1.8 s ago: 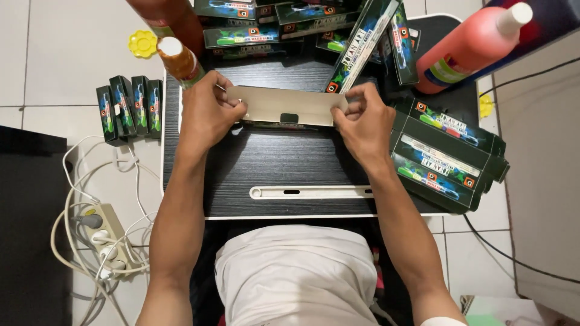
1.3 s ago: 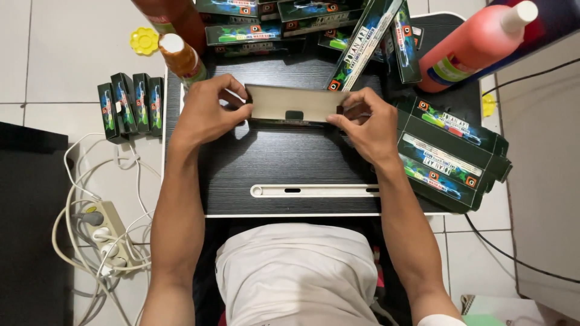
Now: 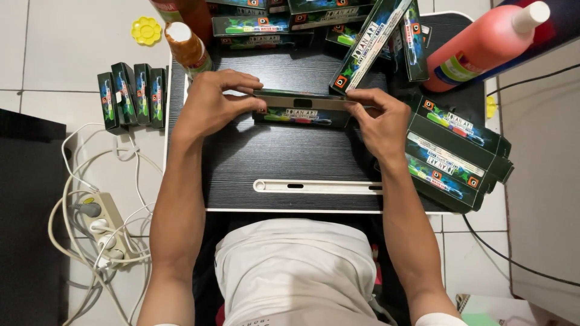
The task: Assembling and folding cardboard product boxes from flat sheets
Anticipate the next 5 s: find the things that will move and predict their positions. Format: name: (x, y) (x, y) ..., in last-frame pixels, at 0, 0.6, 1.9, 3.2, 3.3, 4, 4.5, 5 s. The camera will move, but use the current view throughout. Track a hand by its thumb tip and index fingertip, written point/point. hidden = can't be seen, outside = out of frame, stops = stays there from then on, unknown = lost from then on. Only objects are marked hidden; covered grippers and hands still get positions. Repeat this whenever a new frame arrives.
small dark green printed carton: (303, 109) (304, 112) (303, 116) (299, 112) (300, 112) (302, 112) (302, 114) (67, 64)
left hand: (264, 104)/(261, 82) (271, 111)/(266, 90) (268, 119)/(266, 98) (268, 117)/(265, 94) (268, 117)/(266, 95) (267, 122)/(267, 97) (269, 125)/(268, 98) (78, 103)/(46, 88)
right hand: (345, 102)/(348, 93) (329, 109)/(348, 108) (311, 129)/(340, 109) (337, 125)/(333, 109) (338, 126)/(334, 110) (341, 127)/(342, 101) (340, 126)/(336, 105) (322, 120)/(323, 100)

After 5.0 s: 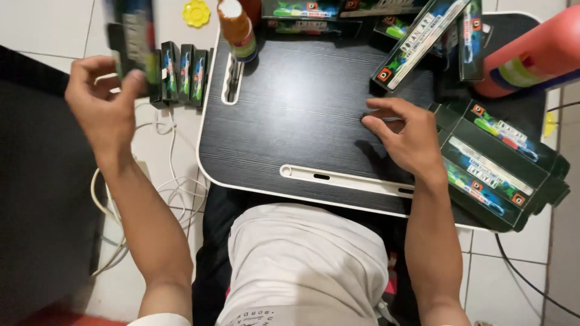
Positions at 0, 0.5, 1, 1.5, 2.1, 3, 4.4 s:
small dark green printed carton: (134, 41) (110, 67) (146, 68) (150, 69) (158, 61) stops
large dark green carton with white stripe: (421, 41) (421, 41) (421, 41) (421, 41) (421, 41) (524, 26) (544, 4)
left hand: (138, 77)/(113, 61) (122, 95)/(104, 72) (167, 94)/(145, 81) (169, 107)/(147, 86) (83, 7)/(87, 8) (340, 90)/(340, 89) (342, 94)/(339, 92)
right hand: (364, 122)/(369, 102) (354, 129)/(357, 110) (348, 131)/(350, 113) (347, 131)/(348, 115) (396, 70)/(438, 50) (565, 31)/(531, 6) (451, 201)/(470, 180)

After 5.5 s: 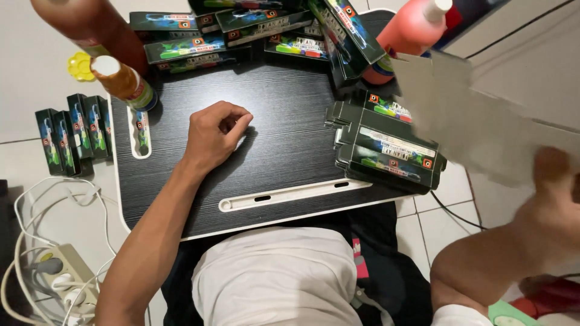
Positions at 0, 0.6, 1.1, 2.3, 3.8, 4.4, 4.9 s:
flat die-cut carton sheet with white back: (480, 122) (246, 127) (233, 131) (221, 143) stops
left hand: (249, 118)/(247, 118) (205, 112)/(202, 94) (254, 134)/(240, 129) (259, 141)/(240, 131) (256, 166)/(242, 131) (260, 149)/(240, 132) (256, 149)/(239, 131)
right hand: (553, 154)/(566, 176) (292, 127)/(318, 83) (275, 130)/(275, 123) (253, 125)/(271, 113) (256, 147)/(280, 152) (252, 187)/(272, 174) (261, 103)/(280, 99)

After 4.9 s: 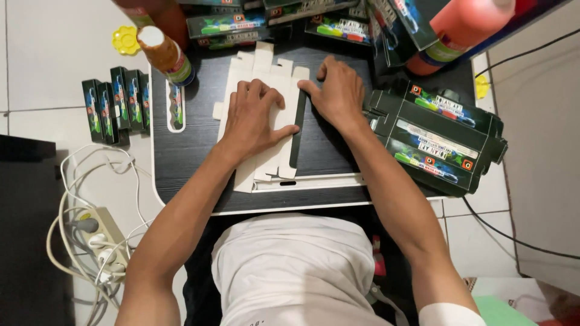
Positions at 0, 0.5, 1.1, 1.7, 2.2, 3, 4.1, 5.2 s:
left hand: (293, 129)/(279, 109) (304, 101)/(265, 98) (296, 150)/(277, 103) (293, 175)/(278, 112) (302, 99)/(277, 102) (301, 129)/(278, 109) (309, 125)/(281, 108) (300, 148)/(282, 104)

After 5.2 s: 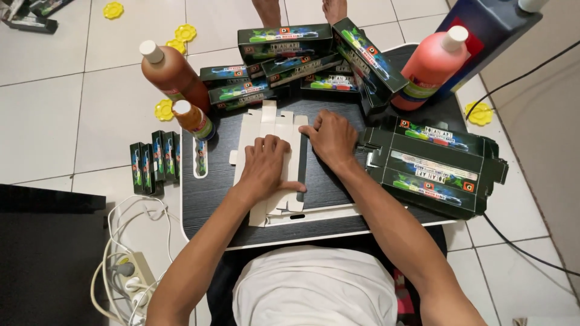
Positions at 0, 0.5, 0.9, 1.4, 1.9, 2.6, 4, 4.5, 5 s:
left hand: (306, 190)/(287, 152) (302, 198)/(286, 153) (303, 200)/(287, 155) (316, 164)/(294, 152) (303, 149)/(295, 147) (292, 155)/(282, 138) (299, 191)/(285, 141) (299, 200)/(285, 139) (301, 197)/(282, 136)
right hand: (302, 130)/(318, 132) (297, 142)/(315, 133) (304, 129)/(321, 133) (305, 122)/(322, 134) (307, 114)/(314, 117) (298, 130)/(304, 124) (299, 132)/(308, 130) (299, 132)/(310, 128) (293, 167)/(304, 126)

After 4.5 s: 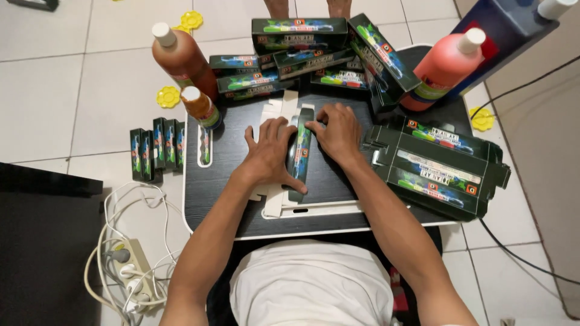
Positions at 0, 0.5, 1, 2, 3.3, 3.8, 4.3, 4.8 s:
right hand: (308, 125)/(319, 122) (300, 160)/(313, 119) (301, 125)/(314, 116) (303, 119)/(318, 122) (303, 187)/(324, 183) (303, 192)/(324, 169) (304, 164)/(322, 142) (303, 131)/(321, 135)

